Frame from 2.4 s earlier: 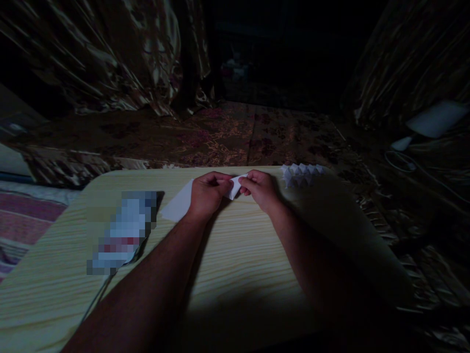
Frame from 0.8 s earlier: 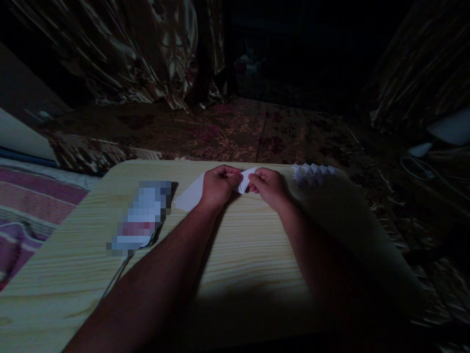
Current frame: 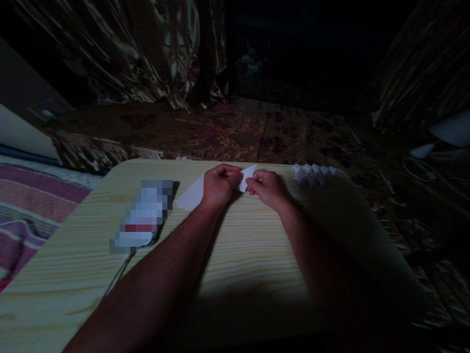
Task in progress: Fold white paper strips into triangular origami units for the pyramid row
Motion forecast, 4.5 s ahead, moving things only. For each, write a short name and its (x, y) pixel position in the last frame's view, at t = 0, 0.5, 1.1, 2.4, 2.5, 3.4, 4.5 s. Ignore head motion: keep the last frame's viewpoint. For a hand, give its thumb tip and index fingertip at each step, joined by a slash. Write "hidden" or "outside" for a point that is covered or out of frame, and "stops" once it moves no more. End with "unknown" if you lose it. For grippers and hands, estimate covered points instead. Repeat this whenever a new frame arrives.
small folded white paper piece: (246, 177) (245, 177) (243, 174) (242, 172) (240, 171) (236, 178) (242, 172)

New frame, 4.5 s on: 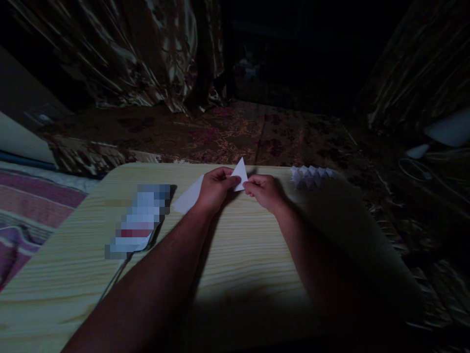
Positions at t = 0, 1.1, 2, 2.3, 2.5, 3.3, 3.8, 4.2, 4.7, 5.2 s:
small folded white paper piece: (239, 175) (233, 181) (246, 181) (246, 183) (245, 184) (243, 184) (244, 182) (242, 182) (241, 185) (244, 186)
right hand: (244, 185)/(246, 192) (249, 183)/(248, 185) (248, 179)/(252, 183) (246, 181)/(250, 183) (246, 180)/(248, 183) (256, 170)/(253, 180) (247, 179)/(250, 184) stops

